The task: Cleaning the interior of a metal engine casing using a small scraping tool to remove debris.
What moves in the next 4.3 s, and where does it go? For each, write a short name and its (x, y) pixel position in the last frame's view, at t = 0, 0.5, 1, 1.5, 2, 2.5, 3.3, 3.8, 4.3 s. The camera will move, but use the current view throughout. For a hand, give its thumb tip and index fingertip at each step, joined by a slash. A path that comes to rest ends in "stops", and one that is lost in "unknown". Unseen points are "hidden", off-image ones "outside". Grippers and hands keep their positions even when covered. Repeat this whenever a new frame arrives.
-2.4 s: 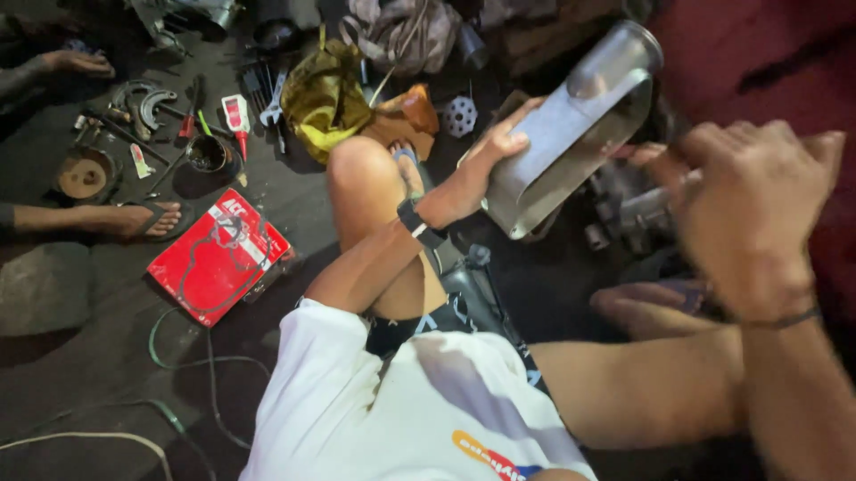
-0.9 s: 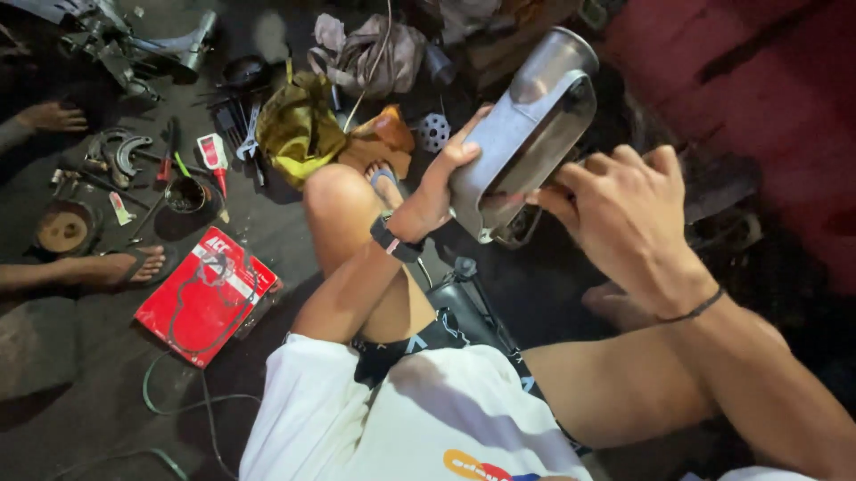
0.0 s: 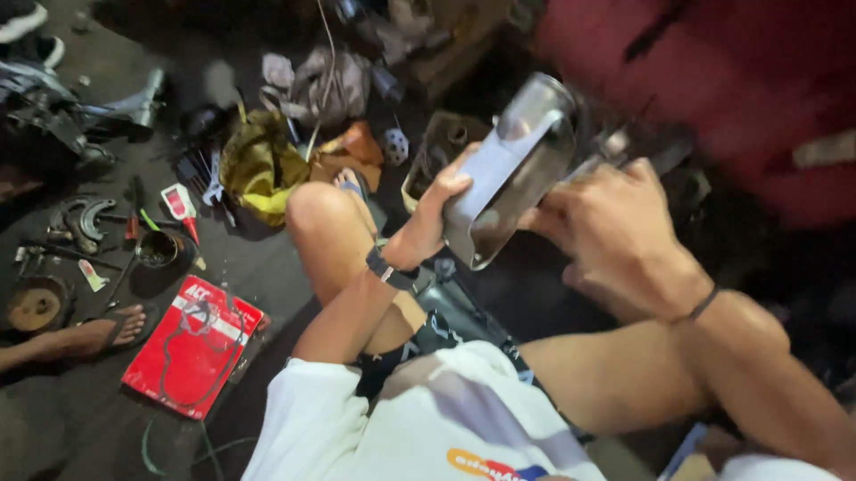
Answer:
silver metal engine casing: (512, 171) (496, 175) (475, 176) (477, 191) (458, 178) (462, 183) (461, 185) (453, 180) (449, 175)
small red-handled scraping tool: (514, 222) (501, 234) (495, 207) (492, 225) (502, 176) (488, 203) (513, 162) (485, 154) (468, 176)
left hand: (463, 182)/(494, 151) (458, 183)/(487, 148) (431, 187)/(457, 156) (437, 198)/(449, 162) (413, 196)/(460, 163) (411, 202)/(434, 171) (403, 193)/(430, 190) stops
right hand: (534, 214)/(561, 220) (521, 220)/(555, 217) (520, 212)/(546, 207) (512, 220)/(535, 216) (520, 181)/(555, 177) (510, 191)/(541, 187) (538, 163)/(560, 165) (549, 202)/(503, 153) (536, 206)/(488, 164)

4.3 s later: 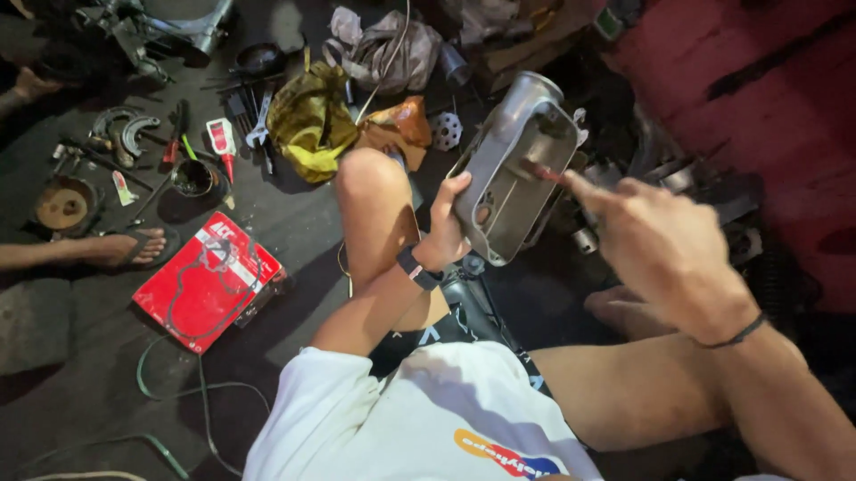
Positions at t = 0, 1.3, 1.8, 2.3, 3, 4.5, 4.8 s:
silver metal engine casing: (516, 170) (528, 167) (533, 177) (528, 180) (531, 166) (520, 167) (522, 182)
small red-handled scraping tool: (546, 174) (555, 188) (548, 210) (514, 240) (547, 209) (537, 214) (525, 241)
left hand: (465, 178)/(490, 174) (482, 182)/(506, 151) (488, 188)/(514, 156) (485, 185)/(509, 157) (483, 177)/(510, 157) (461, 169)/(488, 169) (470, 185)/(498, 178)
right hand: (609, 217)/(569, 165) (614, 249)/(575, 205) (584, 249)/(581, 243) (564, 262)/(528, 233) (586, 239)/(559, 220) (599, 249)/(563, 207) (589, 273)/(542, 232)

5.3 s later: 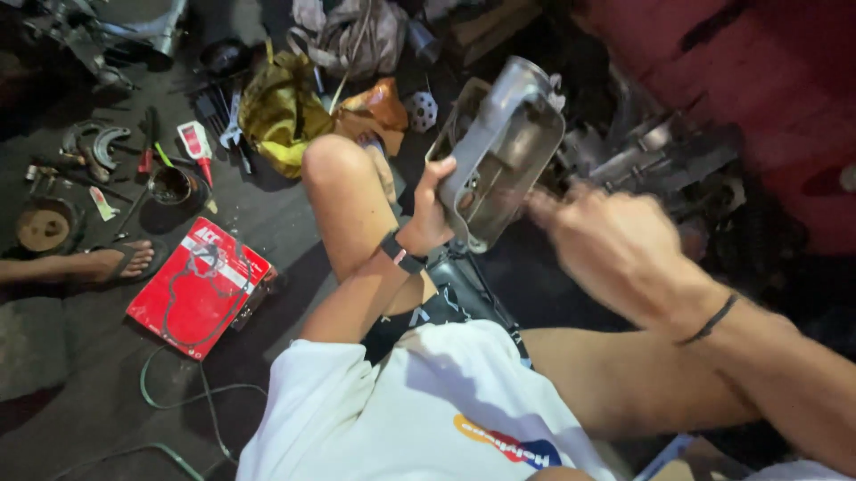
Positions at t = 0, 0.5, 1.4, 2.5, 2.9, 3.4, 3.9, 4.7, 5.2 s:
silver metal engine casing: (502, 155) (489, 158) (484, 154) (489, 147) (492, 152) (491, 159) (489, 150) (512, 123) (515, 118)
small red-handled scraping tool: (519, 198) (515, 187) (496, 215) (521, 159) (523, 169) (504, 211) (517, 169) (510, 188) (551, 132)
left hand: (445, 162)/(469, 159) (443, 154)/(451, 177) (444, 153)/(464, 157) (441, 163)/(481, 135) (442, 165)/(468, 149) (451, 154)/(468, 159) (442, 165)/(469, 153) (460, 136)/(487, 95) (464, 137)/(495, 99)
right hand: (571, 226)/(526, 181) (567, 215)/(555, 227) (545, 219)/(533, 230) (573, 200)/(556, 186) (572, 202)/(542, 168) (555, 217)/(535, 225) (568, 202)/(539, 177) (594, 238)/(541, 168) (621, 262)/(580, 141)

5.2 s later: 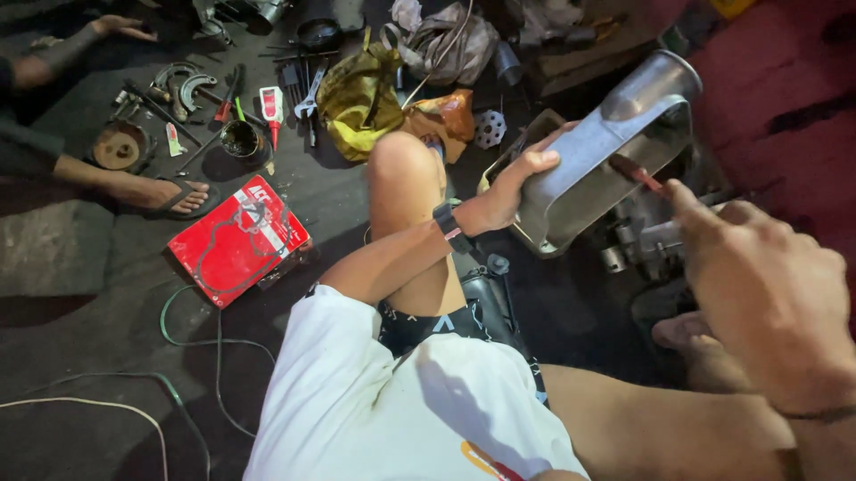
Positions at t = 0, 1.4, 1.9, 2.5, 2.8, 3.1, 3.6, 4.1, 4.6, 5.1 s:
silver metal engine casing: (603, 154) (575, 172) (577, 168) (576, 170) (584, 169) (574, 169) stops
small red-handled scraping tool: (642, 176) (607, 211) (571, 237) (591, 223) (612, 208) (632, 179) (639, 176) (607, 194) (615, 200) (662, 162)
left hand: (549, 159)/(587, 131) (514, 167)/(543, 167) (520, 172)/(551, 146) (516, 168)/(540, 156) (526, 169)/(556, 154) (519, 166)/(551, 150) (523, 163)/(553, 145) (521, 165)/(551, 149) (521, 166)/(547, 157) (522, 163)/(549, 157)
right hand: (680, 322)/(670, 192) (646, 267)/(614, 208) (639, 282)/(604, 228) (645, 261)/(600, 207) (658, 248)/(627, 205) (666, 226)/(649, 183) (675, 218)/(663, 186) (667, 234)/(632, 195) (664, 236)/(645, 211) (712, 217)/(672, 183)

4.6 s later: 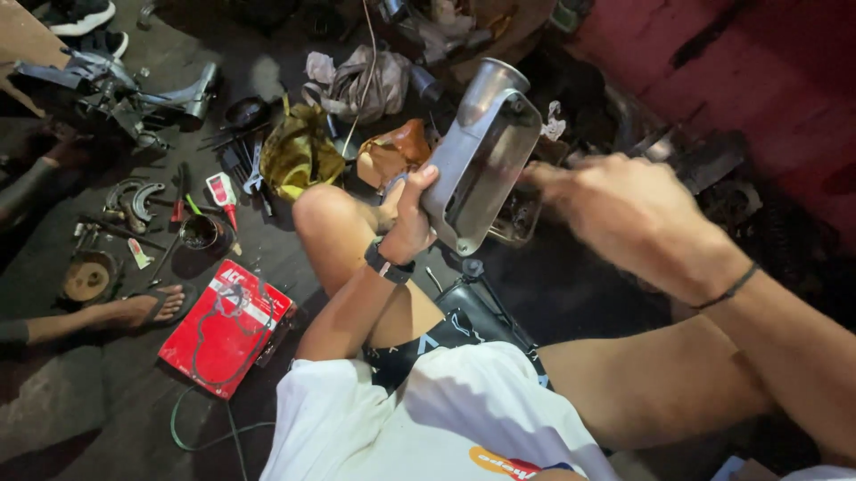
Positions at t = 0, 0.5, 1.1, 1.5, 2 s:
silver metal engine casing: (481, 158) (480, 152) (469, 153) (480, 149) (454, 156)
small red-handled scraping tool: (515, 175) (538, 127) (515, 153) (521, 165) (517, 125)
left hand: (428, 172)/(455, 154) (429, 169)/(457, 153) (422, 150)/(440, 163) (428, 162)/(456, 146) (404, 161)/(445, 136)
right hand: (569, 192)/(547, 175) (599, 161)/(557, 142) (548, 172)/(579, 180) (562, 182)/(545, 161) (563, 166)/(555, 164)

